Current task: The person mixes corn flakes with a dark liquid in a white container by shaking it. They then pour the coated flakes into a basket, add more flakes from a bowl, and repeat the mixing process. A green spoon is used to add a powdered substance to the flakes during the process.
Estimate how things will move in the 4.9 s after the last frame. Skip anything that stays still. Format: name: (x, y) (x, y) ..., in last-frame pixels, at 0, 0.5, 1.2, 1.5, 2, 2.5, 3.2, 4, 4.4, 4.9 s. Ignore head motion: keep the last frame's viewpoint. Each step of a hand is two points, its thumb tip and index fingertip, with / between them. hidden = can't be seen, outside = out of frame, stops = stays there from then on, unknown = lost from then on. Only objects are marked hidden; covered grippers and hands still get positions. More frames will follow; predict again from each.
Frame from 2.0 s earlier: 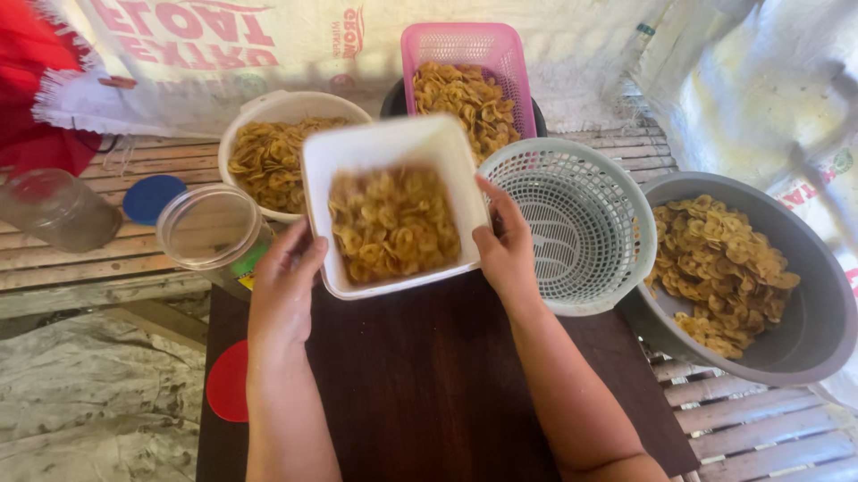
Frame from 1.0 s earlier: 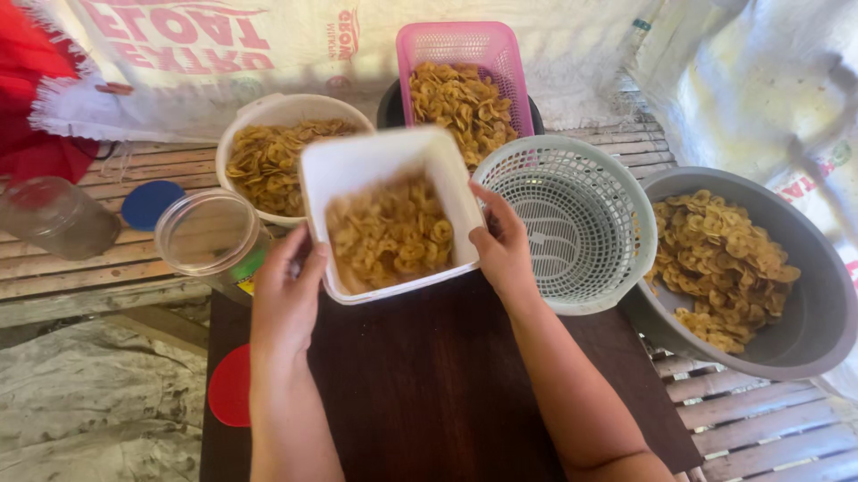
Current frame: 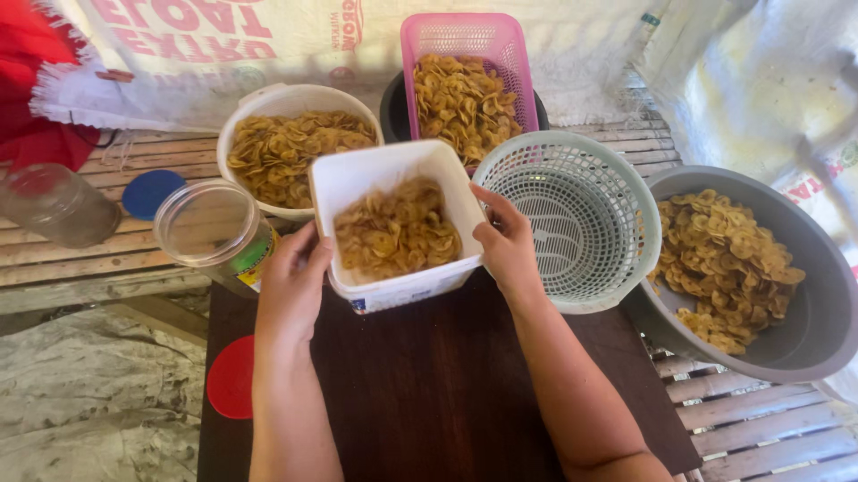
white square plastic container of flakes: (397, 224) (402, 232) (395, 194) (391, 207) (393, 194) (398, 188) (406, 227) (403, 213) (398, 191) (397, 183)

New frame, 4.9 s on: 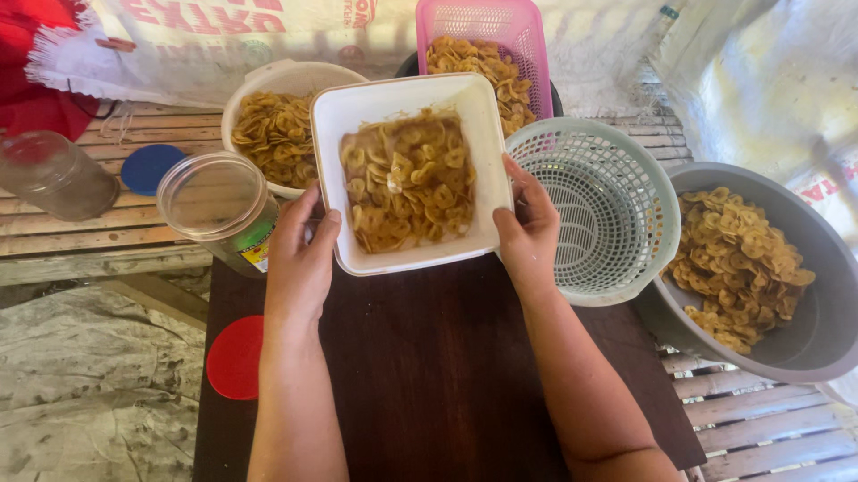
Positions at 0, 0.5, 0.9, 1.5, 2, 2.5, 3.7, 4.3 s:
white square plastic container of flakes: (410, 174) (411, 185) (412, 217) (411, 204) (417, 222) (414, 224) (412, 183) (410, 181)
left hand: (338, 219)/(329, 196) (336, 218)/(331, 197) (344, 221)/(340, 205) (338, 214)/(334, 195) (345, 223)/(339, 211) (344, 225)/(338, 208) (337, 225)/(329, 202) (340, 222)/(329, 202)

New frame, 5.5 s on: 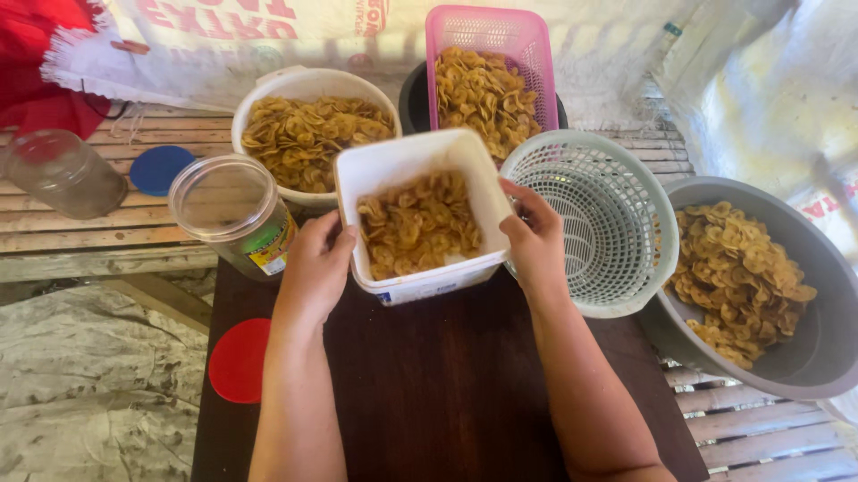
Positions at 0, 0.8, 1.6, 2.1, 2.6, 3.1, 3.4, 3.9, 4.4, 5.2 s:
white square plastic container of flakes: (422, 214) (420, 212) (416, 220) (419, 229) (417, 217) (413, 200) (415, 220) (409, 204) (408, 187) (409, 191)

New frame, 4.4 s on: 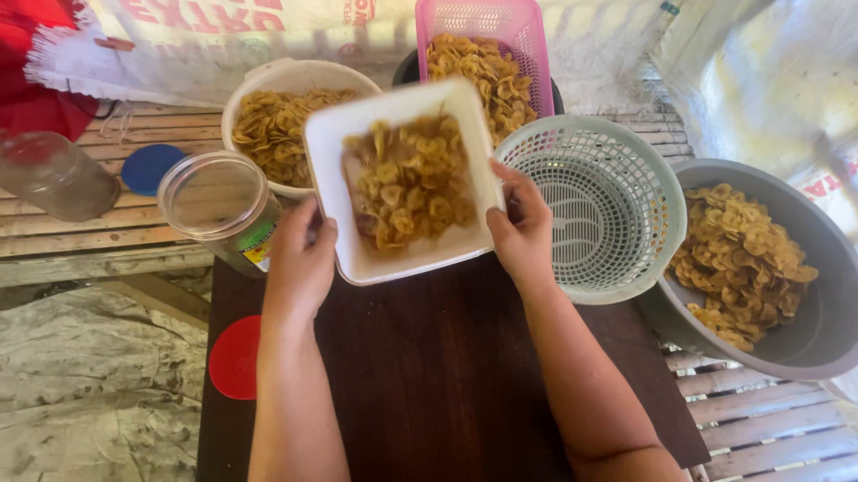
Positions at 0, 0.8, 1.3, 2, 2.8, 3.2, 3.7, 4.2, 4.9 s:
white square plastic container of flakes: (404, 181) (404, 184) (407, 173) (412, 211) (415, 211) (408, 171) (415, 177) (417, 194) (409, 202)

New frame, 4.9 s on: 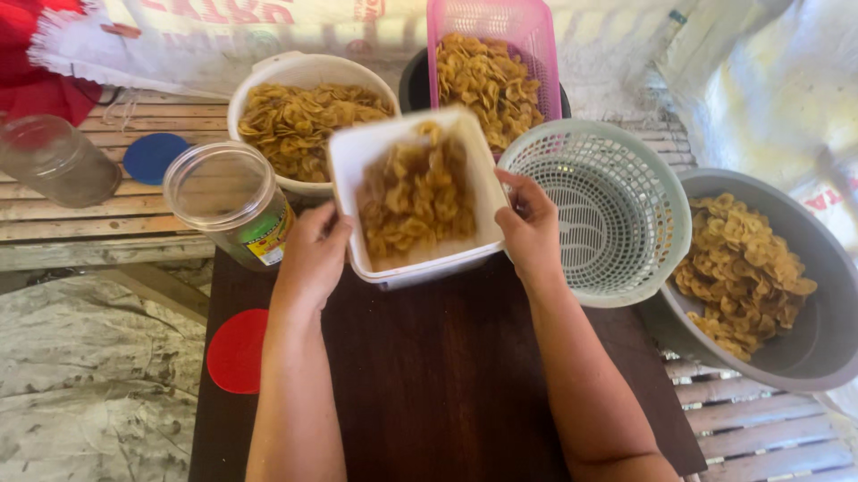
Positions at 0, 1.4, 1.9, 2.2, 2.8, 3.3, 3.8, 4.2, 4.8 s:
white square plastic container of flakes: (417, 198) (423, 195) (423, 204) (424, 176) (428, 175) (418, 186) (426, 206) (417, 177) (414, 209)

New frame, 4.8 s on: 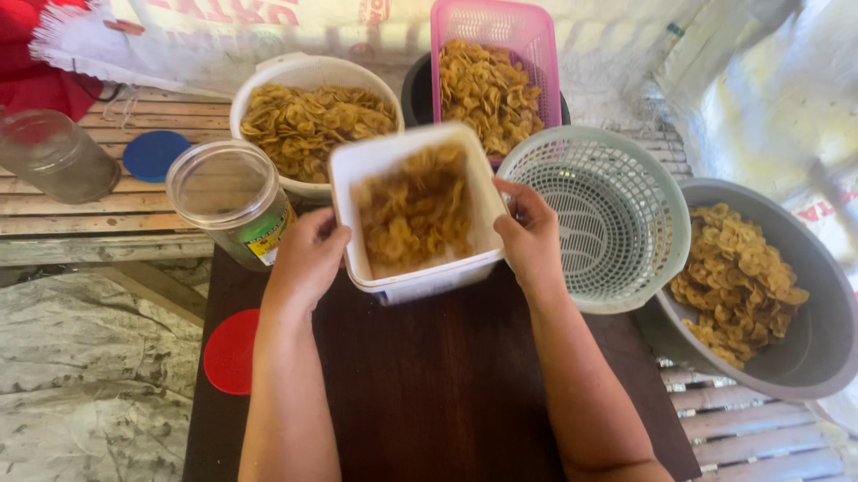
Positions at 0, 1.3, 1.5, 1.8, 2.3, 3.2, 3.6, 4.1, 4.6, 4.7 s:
white square plastic container of flakes: (417, 212) (417, 189) (424, 183) (421, 175) (423, 181) (417, 201) (423, 187) (425, 208) (424, 213) (422, 180)
left hand: (349, 224)/(353, 210) (350, 224)/(346, 210) (352, 221)/(343, 196) (349, 216)/(343, 194) (348, 216)/(341, 192) (352, 221)/(354, 204) (349, 217)/(346, 197) (352, 223)/(349, 202) (351, 221)/(351, 203) (347, 217)/(342, 191)

